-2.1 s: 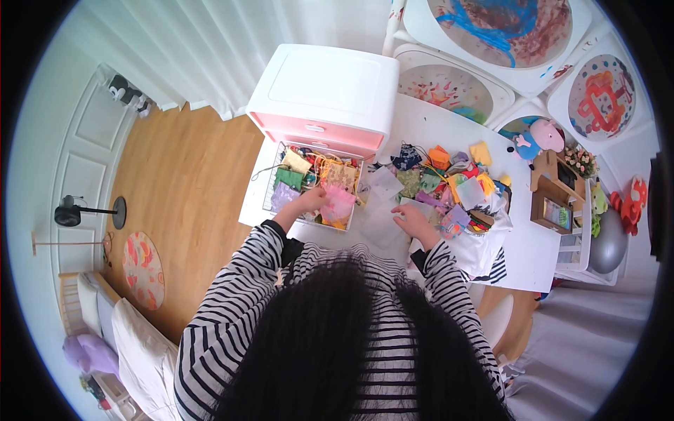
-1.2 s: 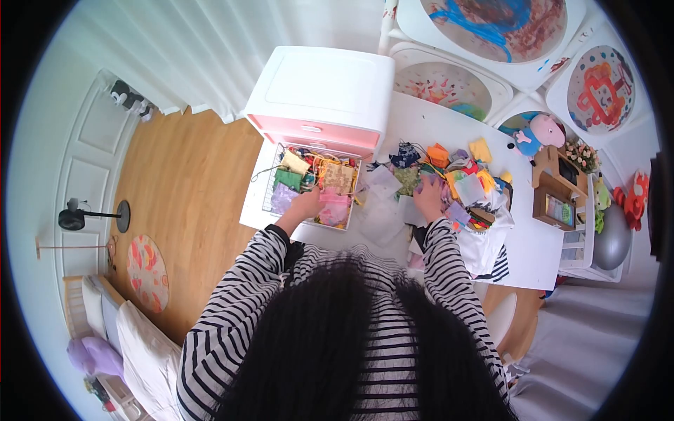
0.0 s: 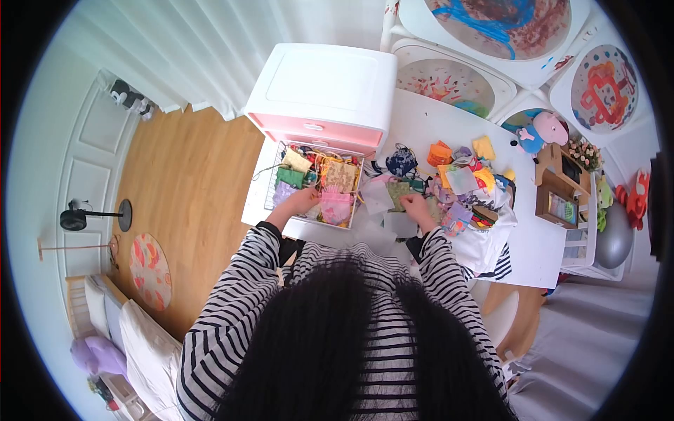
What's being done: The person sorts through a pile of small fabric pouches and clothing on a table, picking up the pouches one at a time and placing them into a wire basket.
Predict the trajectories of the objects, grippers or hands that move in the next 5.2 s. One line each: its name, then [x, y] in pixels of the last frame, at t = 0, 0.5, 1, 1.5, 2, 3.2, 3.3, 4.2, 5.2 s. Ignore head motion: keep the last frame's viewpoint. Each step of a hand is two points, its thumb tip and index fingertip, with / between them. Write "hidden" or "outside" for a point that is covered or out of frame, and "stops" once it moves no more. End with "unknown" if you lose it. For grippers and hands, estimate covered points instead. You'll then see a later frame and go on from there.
olive green pouch: [399, 194] [400, 189] [395, 189] [397, 190] [422, 173] [460, 154] [467, 154] [443, 180] [388, 184]
teal and mint pouch: hidden hidden hidden hidden [402, 160] [388, 175] [387, 171] [306, 173] [306, 169]
teal and mint pouch: hidden hidden hidden hidden [422, 153] [471, 134] [481, 136] [452, 158] [362, 167]
left hand: [321, 200]/[316, 199] [321, 196]/[317, 192] [319, 200]/[314, 195] [320, 199]/[316, 195] [349, 181]/[352, 171] [383, 161]/[382, 161] [378, 156]/[377, 155] [303, 156]/[301, 155] [358, 172]/[359, 177]
right hand: [400, 204]/[399, 202] [399, 199]/[398, 193] [402, 192]/[420, 180] [402, 193]/[407, 189] [432, 178]/[435, 168] [470, 160]/[470, 156] [477, 161]/[478, 155] [454, 176]/[455, 168] [400, 179]/[407, 186]

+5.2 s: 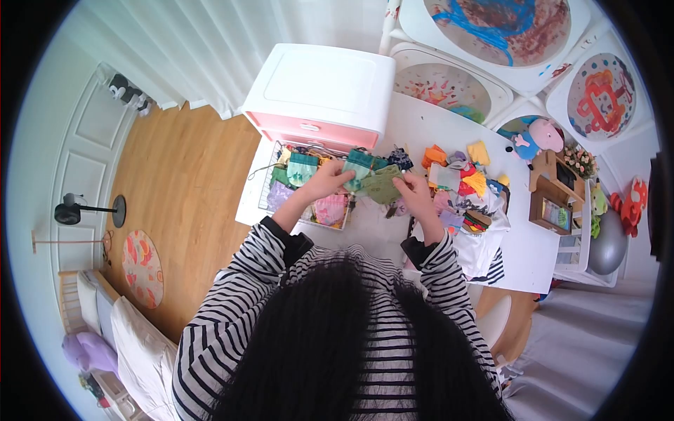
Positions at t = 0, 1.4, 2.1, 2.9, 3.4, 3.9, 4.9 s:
olive green pouch: [382, 185] [373, 191] [302, 188] [304, 191] stops
teal and mint pouch: [357, 168] [305, 164] stops
purple floral pouch: hidden hidden [398, 192] [399, 184] [378, 169] [315, 151] [291, 168]
left hand: [353, 174]/[354, 178] [361, 193]/[358, 194] [292, 188]/[285, 181] [303, 177]/[300, 171] [366, 169]/[363, 165] [305, 153]/[303, 161] [306, 175]/[307, 164]
right hand: [395, 181]/[401, 188] [380, 192]/[378, 197] [393, 211]/[395, 204] [399, 203]/[406, 192] [392, 198]/[393, 177] [428, 212]/[435, 192] [435, 200]/[442, 191]

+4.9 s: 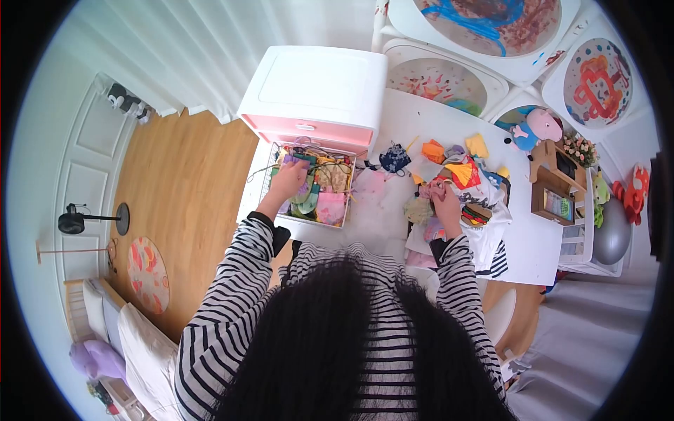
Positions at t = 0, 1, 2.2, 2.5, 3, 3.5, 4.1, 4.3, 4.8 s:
pink and navy patterned pouch: [433, 192] [390, 178] [285, 180] [283, 191] [277, 188] stops
pale green pouch: [418, 209] [418, 209] [421, 189] [422, 187] [374, 192] [318, 170] [305, 180] stops
lavender pouch with orange pattern: [434, 228] [434, 228] [434, 228] [434, 228] [434, 228] [434, 228] [410, 221] [414, 220] [410, 193]
left hand: [303, 174]/[304, 163] [370, 181]/[371, 175] [302, 185]/[303, 174] [290, 185]/[292, 175] [355, 187]/[356, 176] [307, 178]/[306, 177] [295, 186]/[290, 188] [296, 188]/[292, 192] [299, 169]/[293, 168]
right hand: [434, 194]/[440, 185] [396, 184]/[396, 165] [429, 194]/[433, 186] [431, 188]/[436, 172] [385, 191]/[381, 163] [412, 213]/[414, 197] [417, 220]/[422, 208] [423, 224]/[425, 212] [433, 195]/[437, 193]

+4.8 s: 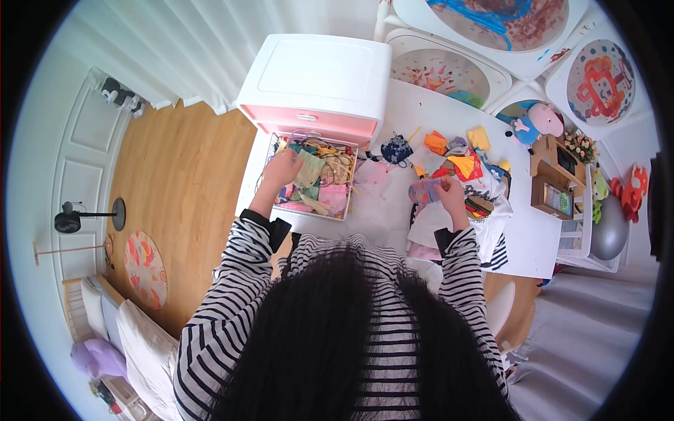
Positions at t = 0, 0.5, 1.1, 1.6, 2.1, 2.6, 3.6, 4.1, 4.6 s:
lavender pouch with orange pattern: [425, 191] [381, 178] [335, 159] [335, 159] [336, 161] [335, 160] hidden hidden hidden
navy floral pouch: [396, 148] [396, 148] [396, 148] [396, 148] [396, 148] [397, 145] [360, 154] [323, 152] [332, 158]
left hand: [300, 161]/[294, 159] [370, 177]/[371, 168] [322, 160]/[323, 158] [321, 166]/[313, 150] [342, 180]/[335, 159] [334, 169]/[333, 159] [349, 150]/[357, 156] [319, 165]/[313, 142] [330, 176]/[330, 153]
right hand: [437, 188]/[440, 186] [397, 170]/[397, 165] [401, 186]/[402, 184] [406, 189]/[407, 187] [387, 174]/[389, 161] [390, 172]/[395, 157] [370, 187]/[366, 168] [416, 161]/[420, 145] [426, 166]/[432, 149]

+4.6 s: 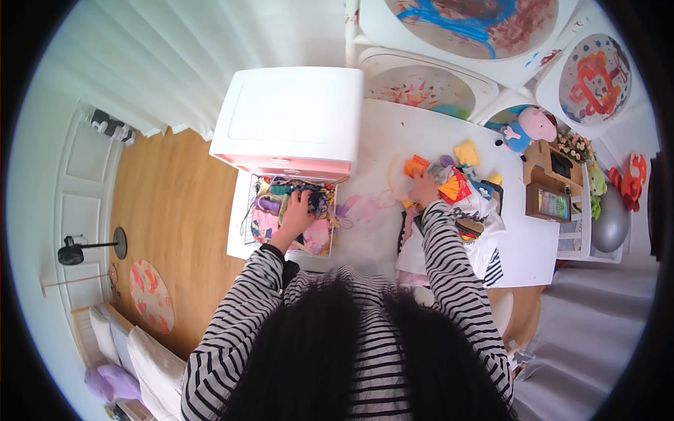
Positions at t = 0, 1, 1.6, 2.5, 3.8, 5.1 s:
red drawstring pouch: [456, 189] [456, 189] [456, 189] [456, 189] [453, 187] [365, 202]
yellow and green pouch: hidden [429, 203] [402, 199] stops
golden yellow pouch: [450, 188] [450, 188] [450, 188] [450, 188] [450, 188] [348, 210]
right hand: [411, 192]/[416, 173] [400, 207]/[403, 202] [367, 252]/[359, 228] [383, 213]/[387, 204] [452, 188]/[461, 176] [375, 202]/[379, 187]

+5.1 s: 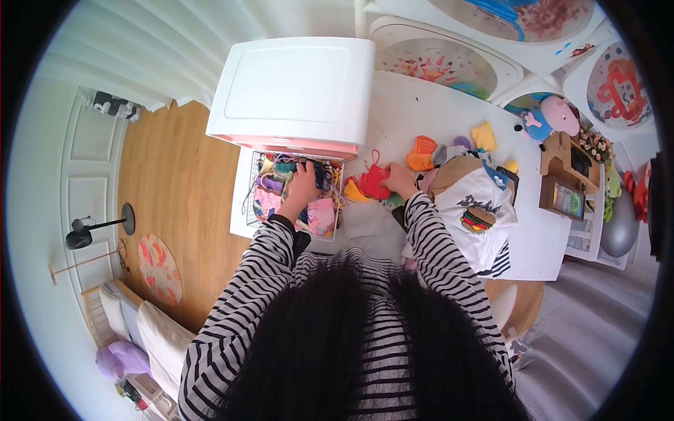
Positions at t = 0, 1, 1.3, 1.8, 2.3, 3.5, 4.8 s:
navy floral pouch: [315, 177] [302, 185] stops
red drawstring pouch: [374, 182] [403, 185] [398, 193] [405, 190] [415, 208] [388, 189] [332, 185]
sheer pink pouch: hidden [382, 185] [374, 190] [350, 197] [350, 185] [372, 178] hidden
golden yellow pouch: [355, 191] [357, 214] stops
left hand: [321, 192]/[309, 166] [377, 173]/[380, 172] [371, 180]/[369, 178] [360, 181]/[354, 191] [336, 167]/[346, 180] [359, 208]/[358, 197] [324, 189]/[328, 174]
right hand: [384, 183]/[390, 167] [406, 185]/[410, 170] [401, 192]/[403, 181] [409, 192]/[410, 185] [423, 200]/[427, 192] [400, 176]/[404, 174] [387, 199]/[388, 191]

